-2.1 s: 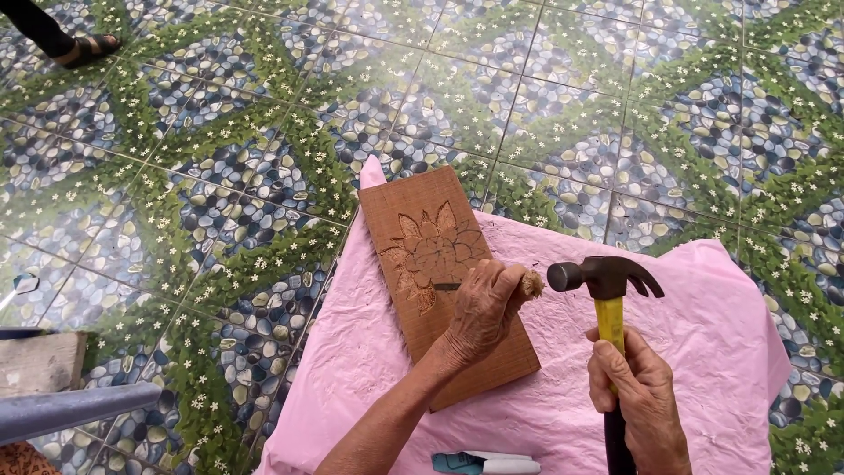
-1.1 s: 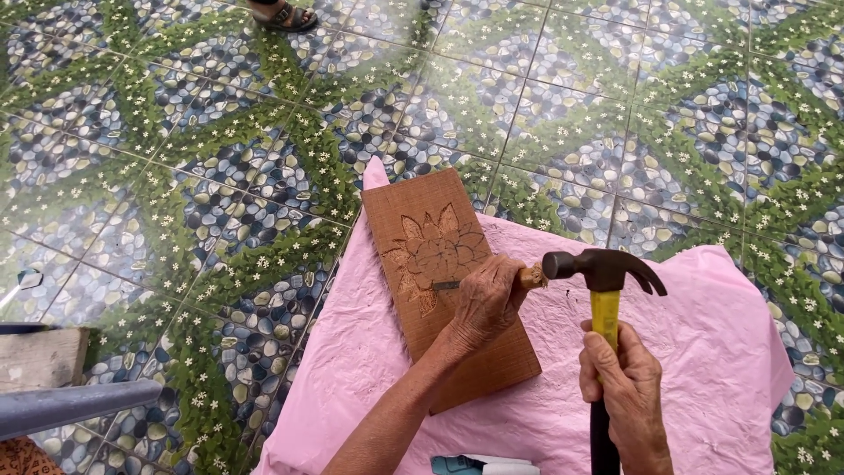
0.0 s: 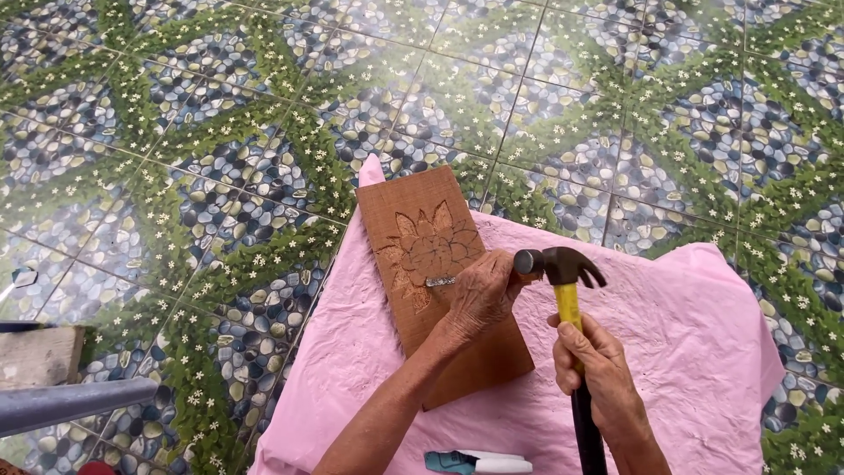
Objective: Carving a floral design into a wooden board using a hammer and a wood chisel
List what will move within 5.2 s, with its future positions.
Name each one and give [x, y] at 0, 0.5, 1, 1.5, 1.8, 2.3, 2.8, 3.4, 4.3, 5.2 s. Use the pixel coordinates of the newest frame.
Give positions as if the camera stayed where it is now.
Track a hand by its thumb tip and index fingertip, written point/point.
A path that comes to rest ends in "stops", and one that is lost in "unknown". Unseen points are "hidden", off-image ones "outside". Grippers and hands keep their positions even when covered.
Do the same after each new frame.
claw hammer with yellow and black handle: [570, 314] [590, 318] [578, 327] [563, 342] [563, 356] [600, 377] [600, 379] [582, 375] [590, 390] [564, 390]
wood chisel with wooden handle: [480, 274] [486, 282] [478, 283] [475, 296] [471, 300] [399, 337] [366, 308] [400, 299] [470, 319] [466, 319]
left hand: [532, 274]/[520, 263] [526, 283]/[521, 275] [521, 284]/[514, 282] [528, 304]/[511, 299] [530, 307]/[505, 307] [451, 329]/[440, 305] [413, 293]/[401, 296] [443, 282]/[431, 298] [523, 319]/[499, 329] [521, 318]/[497, 330]
right hand: [568, 328]/[551, 319] [583, 338]/[569, 325] [576, 347]/[559, 334] [560, 362]/[544, 351] [560, 378]/[545, 365] [594, 400]/[579, 384] [592, 403]/[581, 388] [575, 401]/[563, 389] [573, 425]/[566, 407] [558, 427]/[550, 409]

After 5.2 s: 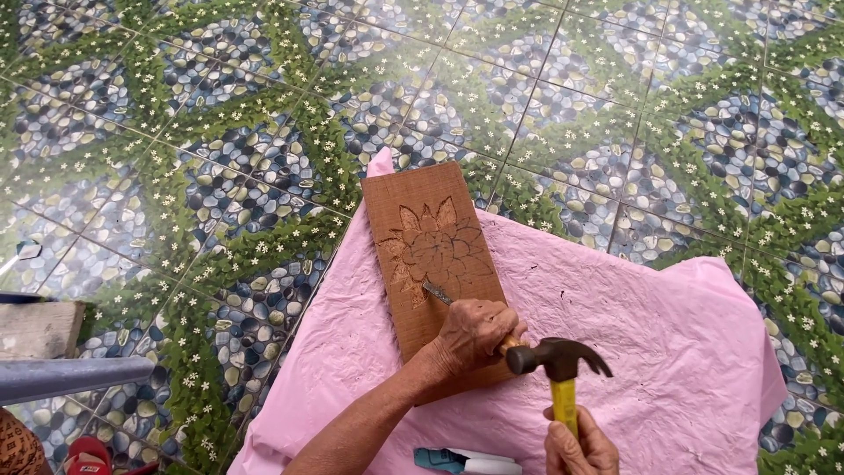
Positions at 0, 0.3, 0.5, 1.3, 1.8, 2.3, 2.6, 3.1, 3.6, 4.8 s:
claw hammer with yellow and black handle: [563, 395] [585, 398] [577, 399] [579, 397] [586, 402] [601, 413] [568, 414] [568, 416] [547, 412] hidden
wood chisel with wooden handle: [470, 318] [425, 340] [381, 328] [361, 291] [478, 343] [477, 325] [478, 326] [478, 326] [473, 323] [460, 340]
left hand: [525, 320]/[501, 331] [476, 323]/[467, 312] [433, 327]/[437, 281] [391, 282]/[384, 279] [535, 350]/[507, 361] [534, 330]/[508, 338] [536, 340]/[514, 336] [533, 336]/[508, 338] [526, 336]/[507, 333] [508, 351]/[491, 357]
right hand: [556, 431]/[548, 412] [574, 431]/[567, 415] [565, 431]/[559, 417] [567, 429]/[560, 415] [573, 436]/[567, 422] [588, 449]/[582, 432] [561, 448]/[556, 433] [554, 448]/[550, 432] [540, 443]/[534, 430] unknown

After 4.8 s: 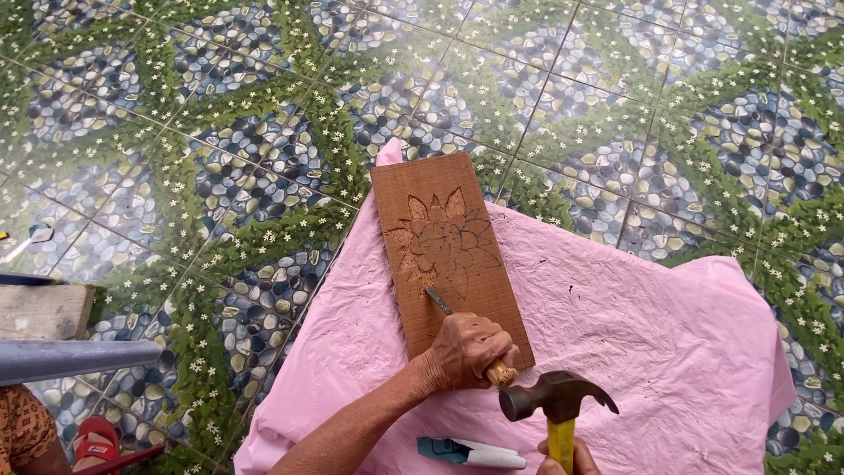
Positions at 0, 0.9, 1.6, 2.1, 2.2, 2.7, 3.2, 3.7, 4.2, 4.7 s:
claw hammer with yellow and black handle: hidden [542, 426] [541, 422] [531, 417] [544, 425] [527, 413] [543, 414] [573, 412] [536, 418] [532, 431]
wood chisel with wooden handle: [466, 335] [465, 335] [464, 334] [461, 333] [462, 332] [459, 322] [462, 323] [462, 326] [453, 328] [447, 342]
left hand: [514, 347]/[497, 353] [516, 354]/[494, 356] [510, 353]/[489, 360] [512, 351]/[488, 356] [510, 349]/[489, 354] [506, 338]/[488, 346] [505, 341]/[489, 345] [509, 338]/[491, 345] [498, 344]/[481, 351] [487, 365]/[472, 368]

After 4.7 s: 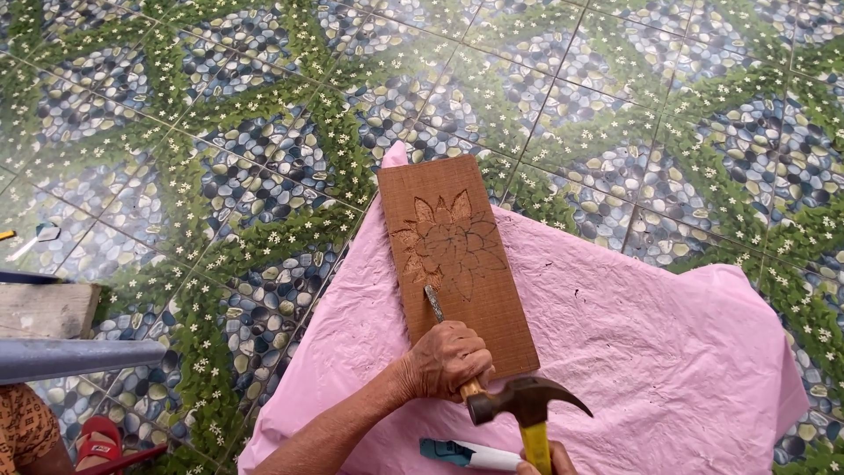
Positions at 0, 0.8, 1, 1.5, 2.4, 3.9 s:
claw hammer with yellow and black handle: [534, 433] [522, 430] [518, 429] [522, 438] [521, 440] [687, 421]
wood chisel with wooden handle: [451, 342] [454, 332] [451, 336] [452, 340] [448, 354] [395, 181]
left hand: [491, 365]/[476, 368] [490, 355]/[479, 355] [491, 360]/[475, 363] [491, 364]/[475, 367] [490, 373]/[471, 380] [404, 187]/[405, 177]
right hand: [523, 464]/[528, 453] [515, 462]/[516, 452] [511, 465]/[515, 452] [510, 471]/[516, 459] [513, 472]/[517, 456] [552, 406]/[570, 374]

